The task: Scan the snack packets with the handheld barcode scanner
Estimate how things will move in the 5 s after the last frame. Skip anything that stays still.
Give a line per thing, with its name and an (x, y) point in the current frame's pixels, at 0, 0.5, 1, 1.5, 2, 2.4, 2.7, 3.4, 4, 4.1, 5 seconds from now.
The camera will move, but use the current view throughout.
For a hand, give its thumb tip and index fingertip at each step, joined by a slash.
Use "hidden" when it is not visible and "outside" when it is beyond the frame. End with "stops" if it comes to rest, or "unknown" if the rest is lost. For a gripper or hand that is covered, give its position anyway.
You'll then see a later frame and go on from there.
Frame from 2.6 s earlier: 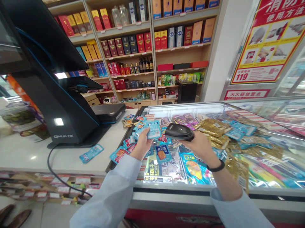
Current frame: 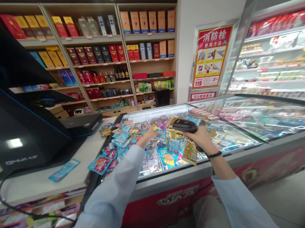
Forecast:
black handheld barcode scanner: (186, 127) (201, 128) (200, 132) (189, 127) (151, 128) (149, 131) (152, 130) (153, 132) (152, 135) (151, 135) (146, 141)
light blue snack packet: (161, 134) (181, 127) (184, 127) (181, 127) stops
blue snack packet with dark label: (141, 151) (141, 151) (141, 151) (141, 151) (142, 152) (144, 152) (143, 152) (145, 150) (141, 136) (139, 133) (133, 136)
left hand: (162, 134)/(156, 124) (180, 129)/(180, 123) (184, 128)/(181, 123) (152, 124)/(150, 120) (143, 159)/(145, 148) (142, 159)/(149, 147) (141, 155)/(148, 144) (139, 155)/(143, 144) (136, 137)/(138, 140) (134, 135)/(137, 138) (138, 137)/(139, 134)
right hand: (182, 131)/(186, 136) (197, 131)/(200, 136) (198, 134)/(201, 139) (185, 131)/(189, 136) (150, 134)/(153, 135) (147, 137)/(150, 138) (150, 135)/(152, 135) (151, 137)/(154, 134) (154, 138)/(155, 136) (153, 139)/(154, 137) (147, 145)/(146, 138)

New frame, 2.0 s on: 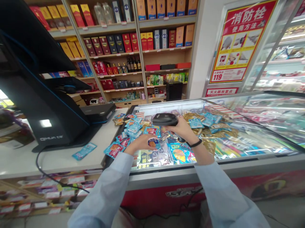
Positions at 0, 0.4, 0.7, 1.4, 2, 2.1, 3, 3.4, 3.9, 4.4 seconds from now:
black handheld barcode scanner: (166, 121) (163, 124) (166, 123) (167, 126) (166, 128) (165, 128) (160, 133) stops
blue snack packet with dark label: (153, 144) (155, 145) (155, 145) (156, 143) (152, 128) (150, 126) (145, 127) (144, 127) (142, 127) (139, 125)
left hand: (156, 151)/(158, 140) (154, 151)/(161, 140) (153, 147)/(160, 137) (151, 147)/(155, 137) (149, 129)/(150, 132) (146, 127)/(149, 130) (151, 129)/(151, 126) (150, 128)/(150, 125) (148, 128)/(147, 126) (146, 127)/(144, 125)
right hand: (165, 127)/(167, 129) (161, 129)/(164, 131) (164, 128)/(166, 128) (165, 130)/(168, 128) (168, 132)/(168, 130) (167, 132)/(168, 130) (160, 138)/(159, 131) (160, 138)/(160, 133) stops

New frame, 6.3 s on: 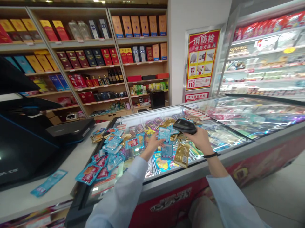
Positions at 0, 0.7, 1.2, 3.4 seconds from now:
black handheld barcode scanner: (186, 128) (194, 131) (169, 131) (145, 140)
blue snack packet with dark label: (164, 134) (171, 134) (166, 145) (166, 145)
blue and red snack packet: (133, 142) (133, 142) (133, 142) (122, 135)
left hand: (166, 139)/(163, 135) (169, 140)/(165, 133) (132, 136)/(133, 132) (120, 138)/(122, 142)
right hand: (184, 132)/(187, 131) (192, 134)/(196, 135) (168, 136)/(171, 135) (144, 145)/(147, 144)

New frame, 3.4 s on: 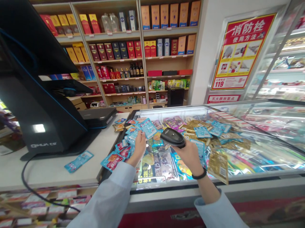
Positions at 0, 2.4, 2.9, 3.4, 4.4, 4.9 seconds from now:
black handheld barcode scanner: (173, 139) (241, 145) (239, 148) (224, 144) (180, 144) (182, 127)
blue and red snack packet: (148, 128) (207, 139) (215, 150) (200, 150) hidden hidden
light blue snack packet: hidden hidden hidden hidden (135, 138) (147, 131)
left hand: (145, 131)/(146, 135) (199, 141)/(201, 143) (213, 150)/(208, 143) (154, 132)/(154, 131) (136, 149)/(136, 144) (146, 130)/(143, 126)
right hand: (172, 144)/(175, 143) (237, 150)/(240, 153) (233, 152)/(237, 156) (217, 148)/(222, 153) (179, 151)/(182, 149) (181, 135)/(183, 132)

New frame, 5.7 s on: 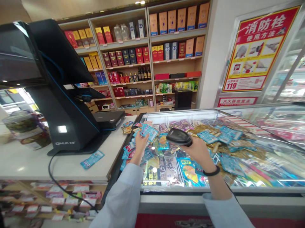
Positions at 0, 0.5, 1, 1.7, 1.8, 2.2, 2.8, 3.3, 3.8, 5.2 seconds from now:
black handheld barcode scanner: (180, 138) (180, 140) (178, 141) (209, 140) (220, 141) (251, 145) (255, 146) (244, 143) (196, 145) (192, 145)
light blue snack packet: (149, 132) (149, 133) (149, 133) (165, 141) (175, 144) (211, 144) (214, 148) (213, 155) hidden hidden
blue and red snack packet: hidden hidden hidden hidden hidden hidden hidden hidden (133, 154) (155, 134)
left hand: (149, 134)/(144, 130) (150, 133)/(145, 130) (150, 134)/(145, 130) (162, 141)/(160, 131) (172, 144)/(171, 134) (203, 149)/(200, 136) (213, 150)/(206, 144) (166, 128)/(163, 123) (135, 149)/(130, 150) (150, 140)/(156, 131)
right hand: (179, 143)/(181, 141) (180, 145)/(183, 144) (180, 146)/(182, 145) (207, 146)/(212, 146) (217, 147)/(222, 148) (245, 149)/(250, 153) (246, 148)/(252, 153) (235, 146)/(242, 149) (194, 151)/(198, 150) (190, 152)/(191, 149)

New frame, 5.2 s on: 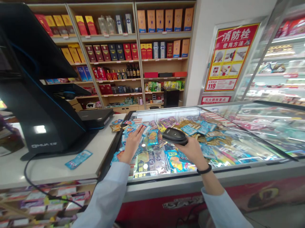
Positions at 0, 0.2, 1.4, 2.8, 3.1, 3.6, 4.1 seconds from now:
black handheld barcode scanner: (176, 137) (171, 138) (172, 140) (214, 125) (218, 129) (215, 132) (178, 132)
blue and red snack packet: (144, 130) (144, 130) (144, 131) (162, 135) (189, 141) (194, 146) hidden
left hand: (139, 135)/(145, 127) (139, 136)/(145, 128) (139, 136)/(144, 127) (162, 135)/(160, 136) (189, 140)/(188, 143) (195, 143)/(197, 138) (138, 134)/(138, 131)
right hand: (174, 142)/(176, 140) (171, 144)/(173, 143) (172, 147)/(174, 146) (208, 127)/(211, 132) (212, 132)/(217, 139) (210, 134)/(214, 139) (174, 134)/(176, 138)

